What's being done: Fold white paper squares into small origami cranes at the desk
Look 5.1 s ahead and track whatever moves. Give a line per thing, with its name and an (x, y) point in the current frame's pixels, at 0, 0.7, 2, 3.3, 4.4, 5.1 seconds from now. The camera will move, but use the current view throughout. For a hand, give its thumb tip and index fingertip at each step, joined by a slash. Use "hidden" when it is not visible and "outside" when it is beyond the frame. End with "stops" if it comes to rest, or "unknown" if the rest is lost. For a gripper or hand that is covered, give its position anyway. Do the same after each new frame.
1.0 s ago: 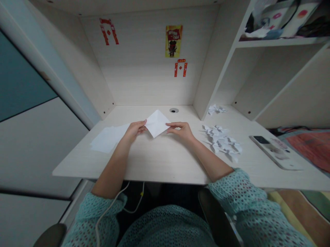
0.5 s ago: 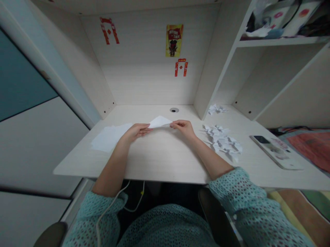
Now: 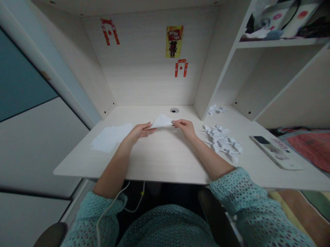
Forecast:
white origami paper square: (161, 122) (160, 126) (163, 130) (160, 126) (165, 126) (168, 126)
left hand: (151, 124)/(155, 126) (158, 123)/(156, 118) (162, 127)/(163, 122) (155, 122)/(154, 127) (168, 131)/(167, 131) (169, 131)/(168, 132)
right hand: (173, 123)/(173, 125) (168, 127)/(167, 121) (166, 128)/(165, 124) (162, 129)/(164, 133) (174, 120)/(174, 124) (180, 118)/(180, 122)

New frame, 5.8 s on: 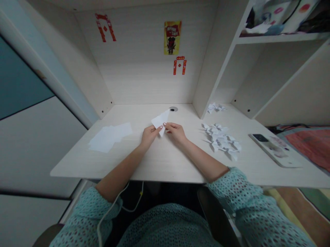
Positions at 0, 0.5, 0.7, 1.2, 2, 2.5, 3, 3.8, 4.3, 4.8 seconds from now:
white origami paper square: (161, 121) (157, 128) (150, 124) (150, 124) (145, 124) (153, 127) (158, 122) (163, 123) stops
left hand: (164, 127)/(163, 128) (159, 124)/(158, 127) (151, 119)/(152, 122) (149, 119)/(150, 123) (142, 118)/(143, 120) (153, 120)/(154, 122) (152, 119)/(155, 121) (158, 126)/(158, 126) (154, 127)/(155, 123) (154, 125)/(160, 124)
right hand: (165, 124)/(163, 126) (160, 129)/(160, 132) (159, 131)/(159, 134) (162, 130)/(163, 132) (165, 127)/(166, 132) (159, 136)/(157, 126) (165, 127)/(162, 124) (173, 121)/(173, 119) (171, 124)/(166, 122) (169, 123)/(170, 126)

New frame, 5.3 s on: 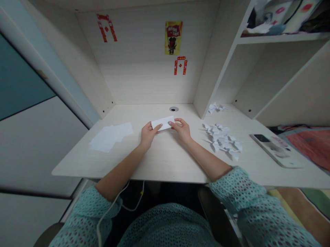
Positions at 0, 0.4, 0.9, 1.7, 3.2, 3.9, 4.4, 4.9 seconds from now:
white origami paper square: (162, 123) (163, 124) (163, 124) (163, 123) (165, 125) (164, 126) (159, 131) (155, 128)
left hand: (162, 125)/(159, 122) (161, 125)/(159, 124) (161, 125)/(159, 124) (163, 126)/(162, 126) (165, 127)/(164, 128) (166, 129)/(165, 130) (160, 124)/(160, 125) (154, 121)/(154, 121)
right hand: (170, 123)/(174, 121) (170, 123)/(175, 122) (170, 124)/(175, 122) (165, 126)/(166, 130) (176, 118)/(176, 123) (168, 123)/(166, 126) (162, 128)/(161, 131) (163, 129)/(164, 133)

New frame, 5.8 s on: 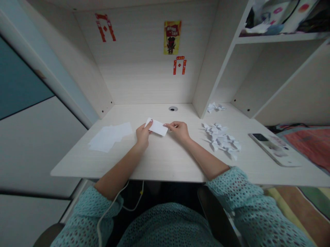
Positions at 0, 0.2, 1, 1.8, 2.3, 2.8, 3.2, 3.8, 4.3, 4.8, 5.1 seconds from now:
white origami paper square: (156, 127) (152, 126) (159, 126) (162, 127) (162, 123) (162, 124) (160, 123) (162, 122) (163, 124) (162, 127) (162, 127)
left hand: (153, 121)/(153, 123) (149, 120)/(149, 122) (160, 124)/(160, 123) (162, 125)/(163, 127) (158, 125)/(159, 125) (156, 124)/(156, 128) (154, 123)/(154, 125) (155, 129)/(157, 129) (154, 121)/(154, 116) (160, 126)/(160, 122) (160, 126)/(160, 122)
right hand: (166, 124)/(168, 129) (175, 118)/(173, 124) (164, 129)/(161, 127) (162, 130)/(162, 130) (170, 122)/(169, 123) (170, 122)/(171, 121) (172, 127)/(166, 122) (170, 124)/(170, 126) (170, 122)/(173, 120) (167, 124)/(170, 120) (167, 124)/(169, 120)

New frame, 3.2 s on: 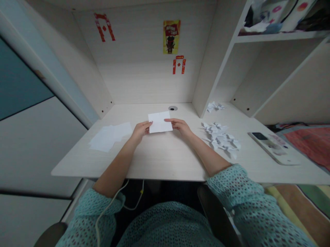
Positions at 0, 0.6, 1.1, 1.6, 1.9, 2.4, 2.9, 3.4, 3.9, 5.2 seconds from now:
left hand: (154, 122)/(154, 124) (155, 128)/(157, 128) (154, 120)/(154, 115) (160, 125)/(160, 121) (160, 125)/(160, 121) (159, 124)/(158, 120) (159, 123)/(157, 119) (157, 122)/(156, 118) (163, 125)/(156, 118) (159, 123)/(156, 123)
right hand: (172, 126)/(166, 121) (170, 123)/(170, 125) (170, 121)/(172, 119) (167, 123)/(169, 119) (167, 123)/(168, 119) (166, 122)/(167, 120) (161, 126)/(161, 129) (161, 126)/(162, 129) (166, 123)/(165, 125) (170, 119)/(170, 123)

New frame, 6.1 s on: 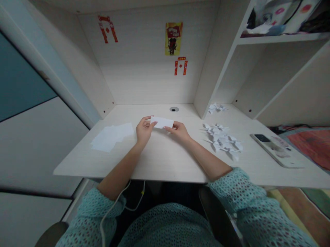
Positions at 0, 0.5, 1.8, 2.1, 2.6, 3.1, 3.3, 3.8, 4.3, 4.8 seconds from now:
left hand: (157, 122)/(153, 117) (160, 124)/(157, 119) (150, 122)/(149, 126) (147, 121)/(149, 124) (158, 123)/(159, 125) (157, 123)/(158, 126) (158, 124)/(158, 126) (156, 122)/(158, 122) (154, 122)/(154, 125) (158, 124)/(159, 126)
right hand: (166, 128)/(166, 126) (164, 128)/(165, 130) (159, 133)/(160, 136) (159, 133)/(161, 136) (164, 128)/(164, 131) (165, 127)/(166, 123) (164, 127)/(166, 127) (170, 122)/(169, 124) (172, 121)/(171, 124) (173, 121)/(172, 121)

